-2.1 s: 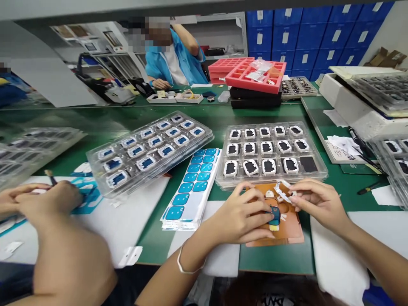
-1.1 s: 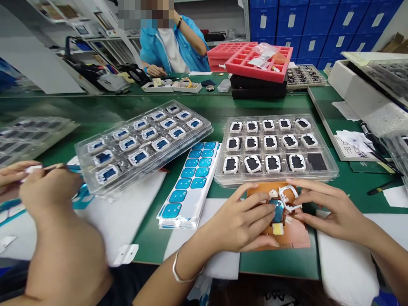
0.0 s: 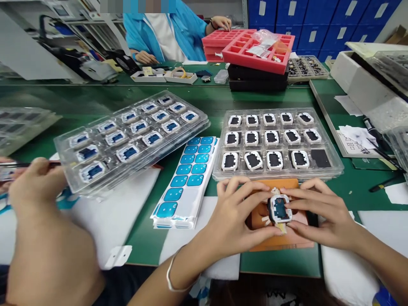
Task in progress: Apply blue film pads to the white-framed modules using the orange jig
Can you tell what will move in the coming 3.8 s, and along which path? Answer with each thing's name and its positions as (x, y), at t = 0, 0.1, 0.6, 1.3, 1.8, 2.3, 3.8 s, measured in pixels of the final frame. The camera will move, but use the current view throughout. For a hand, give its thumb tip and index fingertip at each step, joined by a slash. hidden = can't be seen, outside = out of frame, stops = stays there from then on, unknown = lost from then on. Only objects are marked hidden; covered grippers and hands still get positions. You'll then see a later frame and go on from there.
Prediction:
white-framed module: (280, 208) (277, 209) (277, 209) (330, 150) (319, 153) hidden (323, 155)
white-framed module: (300, 158) (300, 158) (300, 158) (300, 158) (300, 158) (299, 161) (293, 201)
blue film pad: (279, 208) (276, 209) (277, 210) (330, 150) hidden hidden (323, 155)
blue film pad: hidden hidden hidden hidden hidden (186, 185) (279, 211)
left hand: (283, 232)/(275, 196) (281, 231)/(274, 194) (278, 226)/(274, 196) (203, 169)/(188, 169) (204, 183)/(191, 181) (198, 174)/(189, 172) (282, 229)/(282, 218)
right hand: (291, 219)/(285, 208) (287, 220)/(284, 211) (287, 222)/(283, 212) (334, 158)/(337, 147) (318, 168)/(315, 161) (306, 170)/(303, 166) (300, 201)/(296, 194)

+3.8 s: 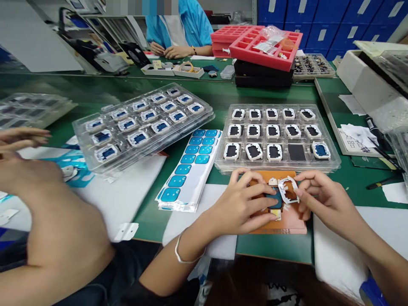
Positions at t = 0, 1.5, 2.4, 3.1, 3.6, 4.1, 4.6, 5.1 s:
white-framed module: (288, 190) (274, 197) (302, 149) (300, 150) stops
white-framed module: (274, 152) (274, 152) (274, 152) (276, 153) (296, 162) (288, 187) (290, 190) (289, 193)
blue film pad: (275, 199) (274, 198) (302, 149) hidden hidden (297, 151) stops
blue film pad: hidden hidden hidden hidden (267, 192) (274, 200) stops
left hand: (276, 214)/(278, 206) (275, 212)/(275, 185) (207, 159)/(195, 156) (210, 162)/(203, 156) (259, 200)/(268, 205) (271, 229)/(278, 208) (273, 240)/(281, 204) (275, 242)/(279, 206)
right hand: (295, 189)/(292, 184) (281, 208)/(277, 196) (311, 156)/(310, 152) (271, 166)/(273, 160) (289, 167)/(288, 159) (298, 197)/(293, 194) (300, 201)/(296, 195) (299, 204)/(292, 197)

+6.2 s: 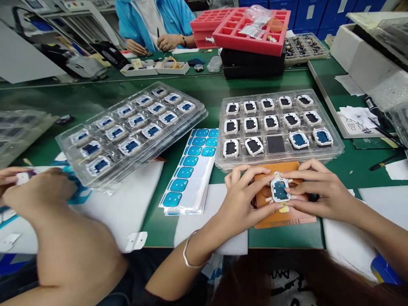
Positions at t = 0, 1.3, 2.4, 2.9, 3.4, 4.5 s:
white-framed module: (280, 190) (282, 195) (276, 141) stops
blue film pad: (280, 190) (282, 196) (276, 141) stops
left hand: (282, 208)/(280, 178) (277, 203)/(285, 189) (186, 184)/(180, 172) (189, 186)/(181, 178) (194, 182)/(179, 177) unknown
right hand: (289, 201)/(290, 197) (292, 207)/(276, 196) unknown

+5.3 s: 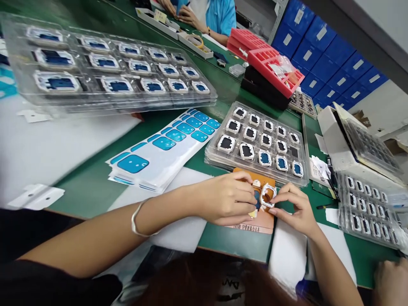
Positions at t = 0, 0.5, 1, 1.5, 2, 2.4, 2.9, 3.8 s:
white-framed module: (268, 196) (268, 190) (268, 191) (267, 190) (255, 195) (253, 196) (268, 191) (282, 147)
blue film pad: (257, 200) (256, 197) (255, 195) (253, 197) (255, 197) (254, 197) (269, 191) hidden
left hand: (254, 218)/(254, 217) (252, 204)/(262, 213) (253, 223)/(259, 208) (251, 222)/(259, 206) (256, 215)/(257, 188) (254, 210)/(255, 186) (259, 219)/(268, 181) (244, 167)/(243, 168)
right hand: (270, 208)/(270, 204) (272, 203)/(270, 194) (272, 203)/(271, 194) (272, 202)/(270, 192) (262, 207)/(259, 198) (260, 207)/(257, 199) (274, 199)/(275, 192) (283, 154)/(283, 154)

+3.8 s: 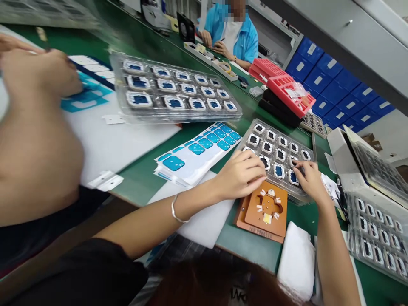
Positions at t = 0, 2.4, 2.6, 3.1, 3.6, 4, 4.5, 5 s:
white-framed module: (295, 162) hidden hidden hidden (306, 171) stops
white-framed module: (280, 155) hidden hidden hidden (282, 202) (284, 202) (285, 202) (288, 201)

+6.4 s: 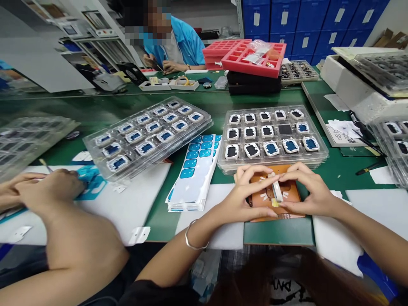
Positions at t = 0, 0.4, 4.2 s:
white-framed module: (277, 191) (293, 181) (285, 130)
blue film pad: (277, 191) (293, 181) (285, 130)
left hand: (278, 218)/(283, 177) (274, 215)/(274, 165) (206, 155)/(199, 152)
right hand: (280, 200)/(277, 183) (304, 192)/(292, 169) (301, 124)/(296, 118)

